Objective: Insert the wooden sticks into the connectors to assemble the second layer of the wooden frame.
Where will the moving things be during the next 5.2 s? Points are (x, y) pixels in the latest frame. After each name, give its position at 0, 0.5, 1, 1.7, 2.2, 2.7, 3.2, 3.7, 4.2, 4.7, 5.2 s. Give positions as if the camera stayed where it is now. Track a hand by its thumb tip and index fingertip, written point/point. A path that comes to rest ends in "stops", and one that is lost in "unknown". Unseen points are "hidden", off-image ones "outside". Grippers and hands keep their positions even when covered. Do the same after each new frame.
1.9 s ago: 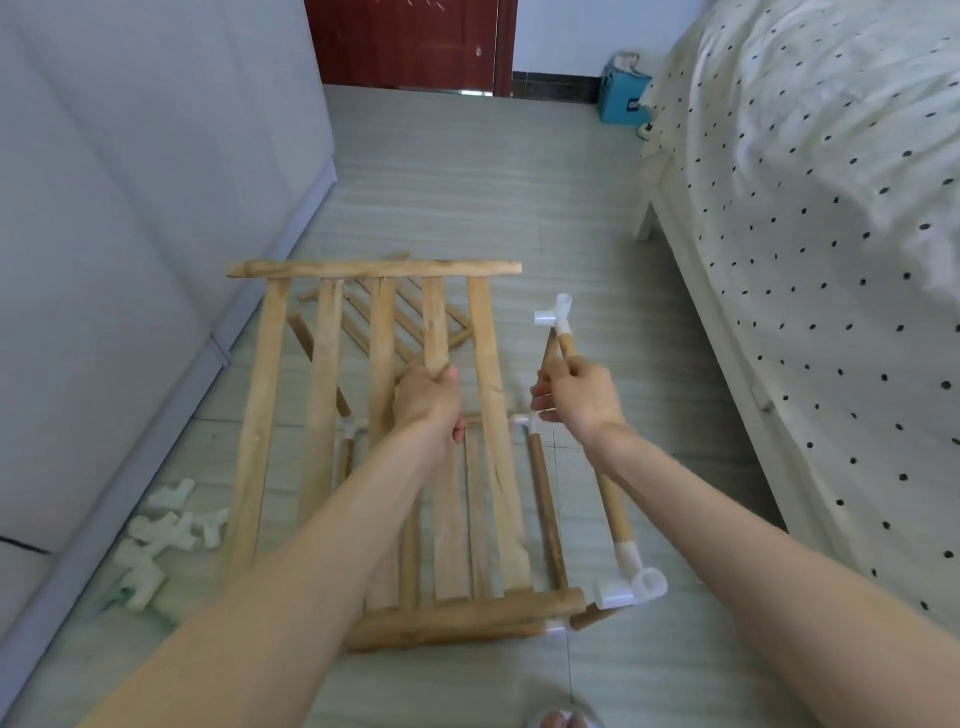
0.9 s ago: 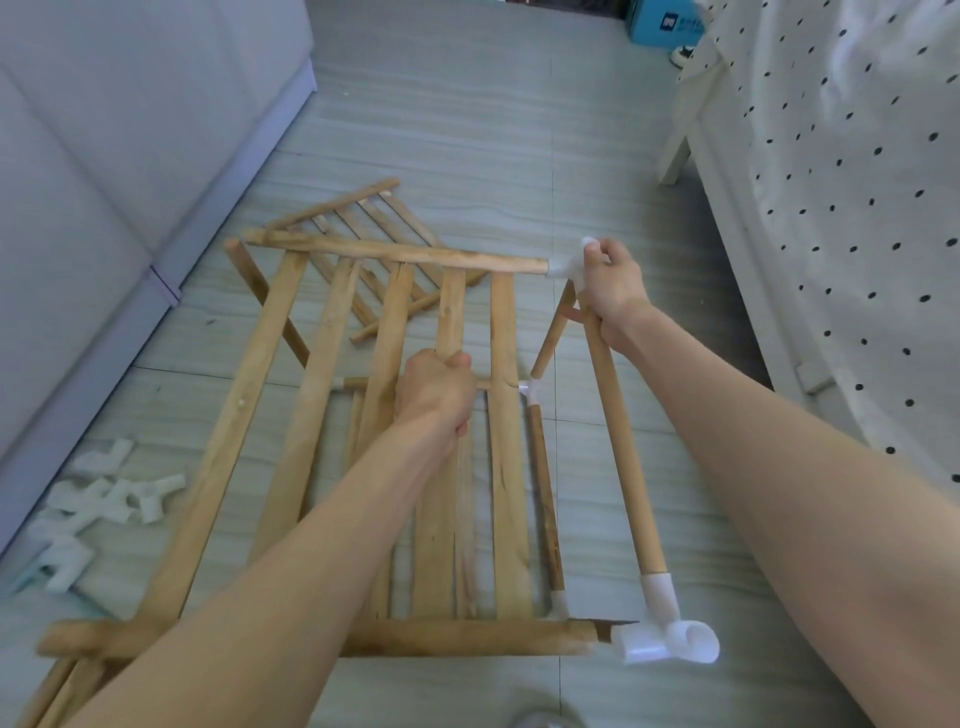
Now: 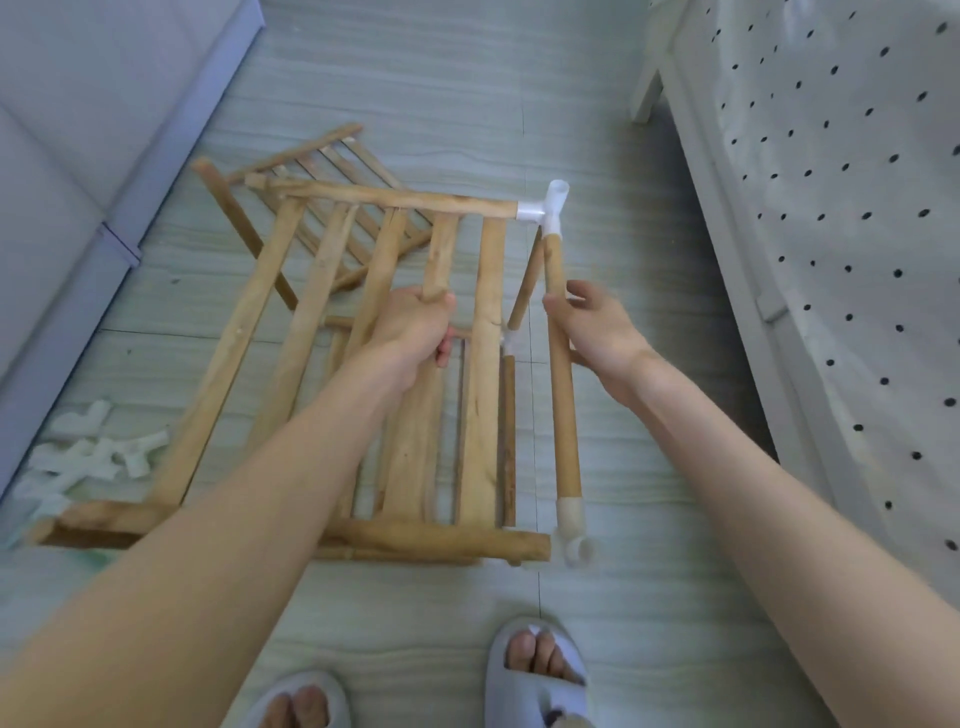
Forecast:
wooden rack frame with white joints: (442, 413) (417, 428) (415, 433) (411, 436) (406, 438) (406, 439) (405, 431) (404, 432) (408, 427) (420, 413) (424, 414)
left hand: (446, 294)/(453, 312) (531, 527)/(536, 478) (505, 551)/(517, 515) (527, 589)/(479, 557) (529, 580)/(486, 549) (520, 571)/(496, 535) (456, 567)/(415, 538) (474, 559)/(435, 539) (410, 404)/(383, 348) (379, 309)/(370, 293) (383, 314)/(369, 289)
right hand: (546, 292)/(557, 278) (548, 468)/(532, 477) (566, 489)/(543, 493) (554, 493)/(541, 506) (556, 500)/(551, 519) (553, 497)/(548, 515) (536, 451)/(537, 488) (529, 430)/(542, 487) (547, 384)/(529, 401) (545, 315)/(535, 294) (550, 322)/(543, 288)

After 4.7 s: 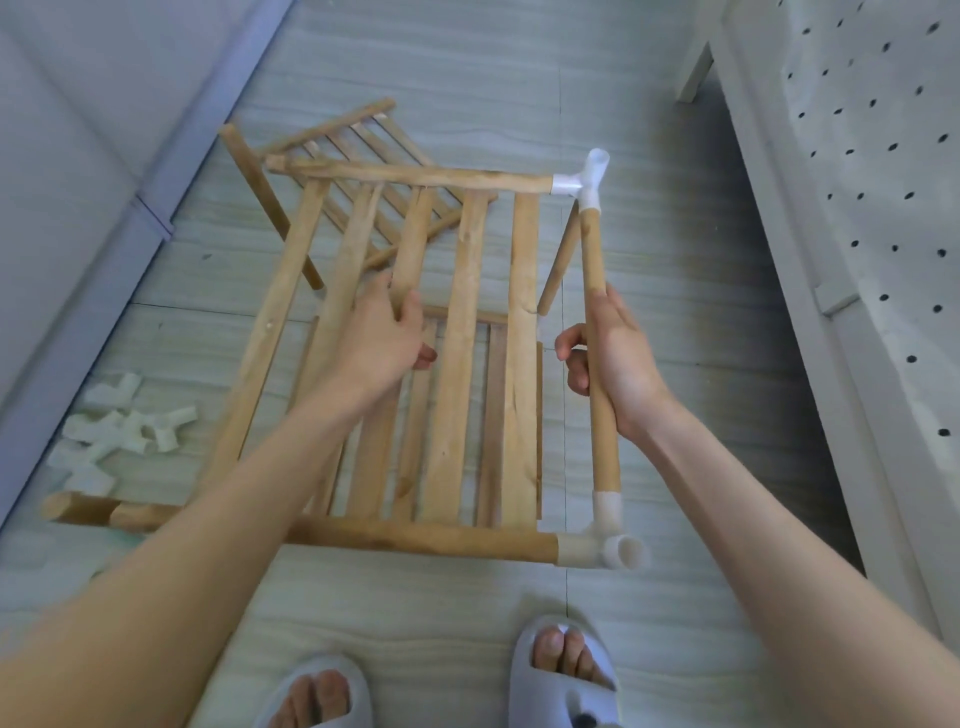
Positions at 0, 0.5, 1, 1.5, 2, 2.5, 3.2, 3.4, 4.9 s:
slatted wooden shelf panel: (398, 345) (401, 355) (394, 349) (353, 348) (385, 338) (367, 337) (282, 417) (282, 417) (361, 376)
wooden rack frame with white joints: (450, 398) (454, 399) (435, 404) (405, 421) stops
white plastic corner connector: (166, 426) (166, 426) (166, 426) (166, 426) (163, 446) (158, 467) outside outside (41, 531)
left hand: (416, 285)/(405, 269) (420, 291)/(404, 264) (374, 338)/(391, 343) outside/(27, 454) (156, 447)/(170, 392) (153, 475)/(151, 455) outside outside (52, 535)/(38, 498)
right hand: (592, 296)/(580, 275) (597, 305)/(590, 268) (555, 337)/(575, 298) (178, 452)/(181, 388) (159, 395)/(247, 398) (141, 461)/(236, 439) outside/(37, 517) outside/(11, 514) (161, 540)/(174, 497)

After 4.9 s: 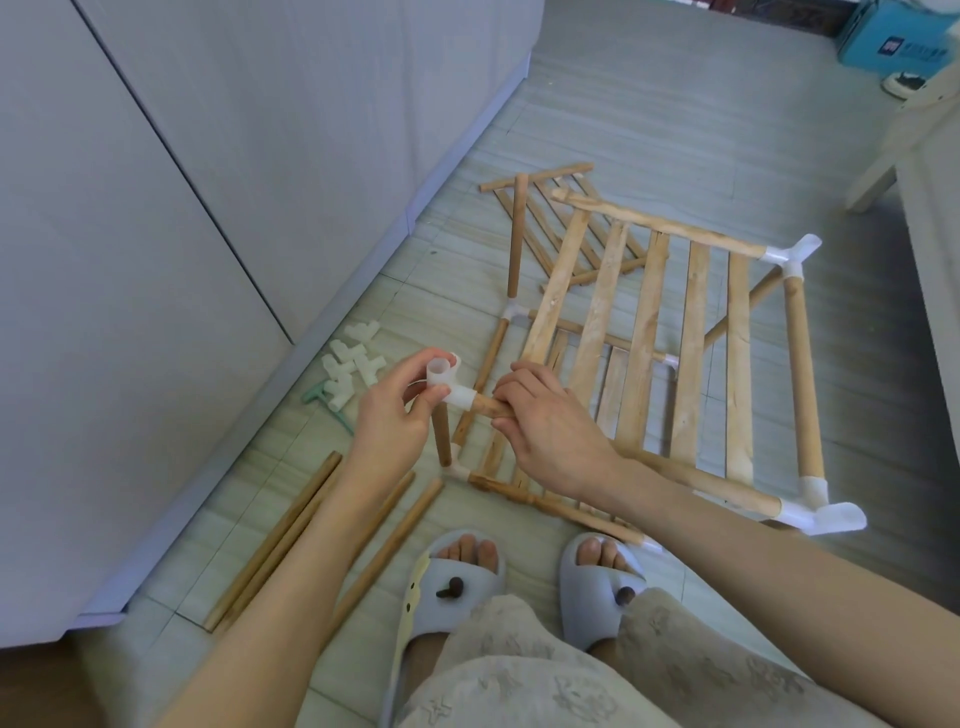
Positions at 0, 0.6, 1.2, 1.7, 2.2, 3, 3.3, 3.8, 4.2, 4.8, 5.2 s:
slatted wooden shelf panel: (642, 345) (640, 342) (639, 339) (652, 335) (693, 329) (735, 328) (733, 328) (727, 329) (726, 331) (730, 333) (713, 331)
wooden rack frame with white joints: (588, 405) (588, 405) (588, 405) (599, 401) (637, 405) (818, 448) (905, 456) stops
white plastic corner connector: (447, 381) (462, 391) (465, 396) (482, 416) (689, 513) (868, 543) (868, 542) (853, 544) (858, 545) (869, 551) (850, 550)
left hand: (441, 388)/(460, 360) (443, 341)/(456, 343) (443, 355)/(470, 352) (480, 383)/(491, 382) (637, 500)/(659, 479) (872, 576)/(833, 452) (880, 587)/(852, 449) (865, 585)/(864, 469) (873, 598)/(857, 480) (884, 587)/(842, 453) (866, 582)/(848, 463)
right hand: (493, 412)/(490, 392) (491, 417)/(501, 407) (494, 421)/(499, 420) (525, 442)/(518, 431) (734, 507)/(699, 476) (815, 549)/(831, 519) (834, 560)/(882, 472) (811, 565)/(867, 473) (806, 565)/(891, 480) (875, 528)/(832, 499) (895, 483)/(824, 466)

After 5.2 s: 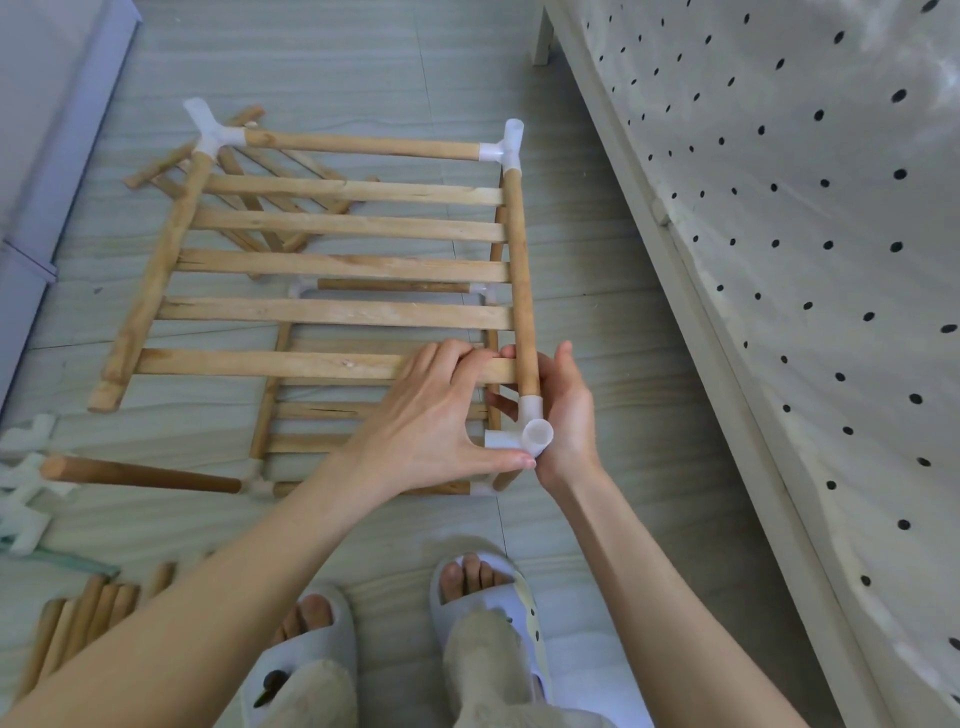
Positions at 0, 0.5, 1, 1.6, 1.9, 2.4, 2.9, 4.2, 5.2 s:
slatted wooden shelf panel: (342, 267) (335, 271) (320, 279) (318, 280) (309, 278) (319, 272) stops
wooden rack frame with white joints: (378, 369) (378, 369) (378, 369) (378, 369) (378, 369) (317, 402) (301, 418) (295, 392) (355, 385)
white plastic corner connector: (530, 431) (529, 431) (525, 423) (504, 439) (512, 420) (524, 399) (550, 363) (513, 370) (513, 370)
round wooden stick: (159, 579) (159, 579) (159, 579) (159, 579) (159, 579) (159, 579) (159, 579) (159, 579) (80, 598)
left hand: (536, 462)/(508, 345) (540, 461)/(496, 355) (540, 456)/(491, 356) (513, 468)/(489, 361) (525, 447)/(491, 342) (300, 417)/(280, 355) (172, 439)/(131, 400) (85, 428)/(124, 395) (64, 554)/(70, 527)
right hand: (556, 341)/(497, 355) (559, 349)/(498, 361) (543, 370)/(494, 362) (537, 358)/(492, 357) (548, 332)/(491, 348) (522, 374)/(504, 372) (542, 346)/(542, 353) (166, 427)/(158, 385) (263, 434)/(231, 390)

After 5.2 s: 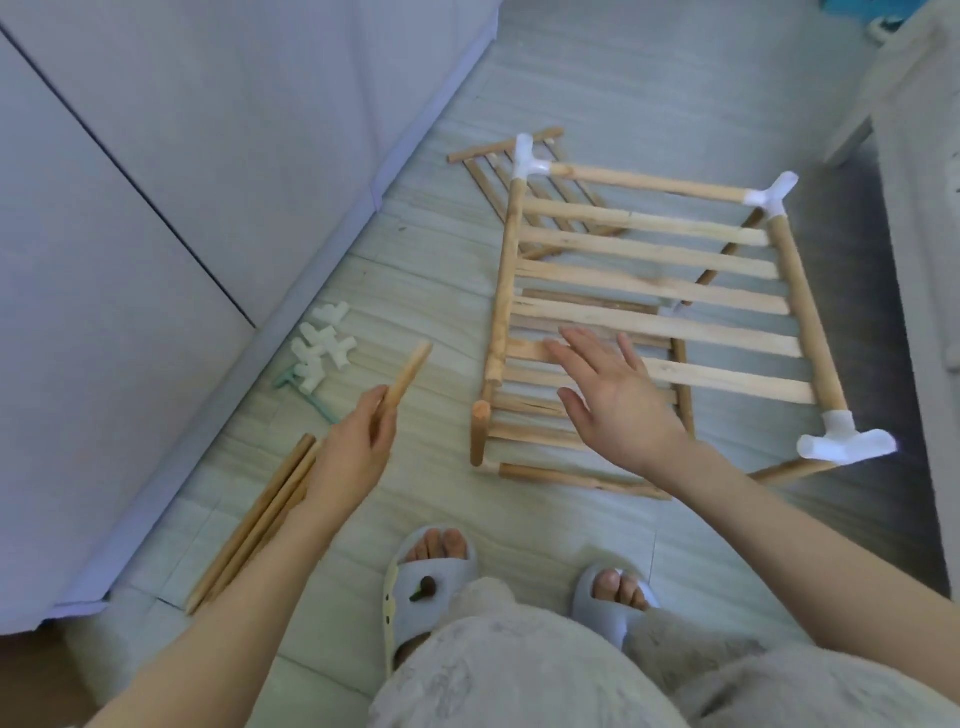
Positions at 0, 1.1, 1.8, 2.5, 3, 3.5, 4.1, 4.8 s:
slatted wooden shelf panel: (653, 285) (653, 285) (632, 293) (630, 297) (632, 297) (642, 298) stops
white plastic corner connector: (845, 441) (840, 472) (834, 475) (837, 475) (839, 472) hidden hidden hidden
round wooden stick: (360, 443) (602, 451) (596, 436) (607, 443) (611, 446) (587, 438) (613, 445) (613, 445)
white plastic corner connector: (309, 374) (309, 374) (309, 374) (309, 374) (309, 374) (309, 374) (307, 363) (365, 384)
left hand: (394, 409)/(395, 392) (699, 461)/(719, 432) (727, 460)/(707, 470) (686, 474)/(633, 437) (672, 467)/(626, 450) (586, 435)/(582, 427) (323, 391)/(313, 354) (364, 386)/(356, 364)
right hand: (568, 393)/(554, 349) (837, 433)/(824, 423) (831, 438)/(784, 420) (848, 446)/(800, 416) (844, 448)/(805, 421) (787, 436)/(791, 406) (431, 309)/(441, 310) (483, 358)/(481, 351)

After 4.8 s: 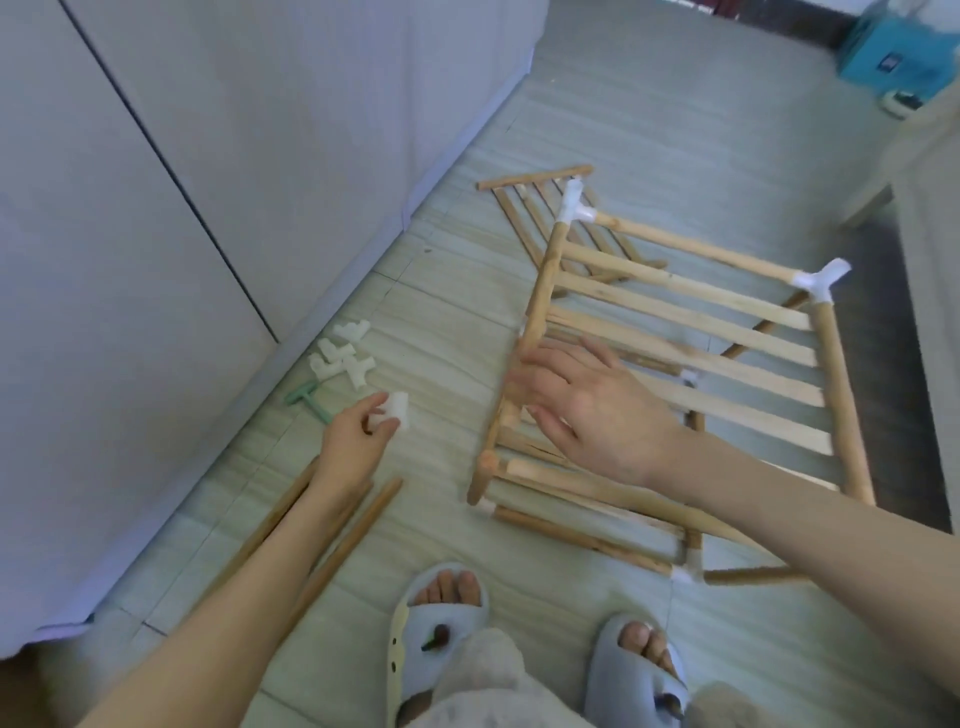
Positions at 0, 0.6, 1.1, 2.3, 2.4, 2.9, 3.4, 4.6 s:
round wooden stick: (645, 503) (645, 503) (645, 503) (673, 505) (673, 505) (681, 497) (688, 508) (702, 534)
white plastic corner connector: (390, 413) (499, 442) (526, 438) (502, 459) (501, 459) (495, 461) (509, 462) (513, 476)
left hand: (391, 417)/(383, 391) (477, 383)/(502, 412) (521, 404)/(534, 377) (503, 464)/(501, 464) (501, 462)/(502, 465) (496, 466)/(498, 469) (512, 469)/(506, 461) (525, 389)/(544, 421)
right hand: (534, 407)/(526, 396) (532, 427)/(513, 414) (559, 453)/(563, 430) (561, 483)/(555, 474) (565, 482)/(557, 473) (579, 473)/(569, 467) (575, 485)/(558, 476) (522, 504)/(527, 475)

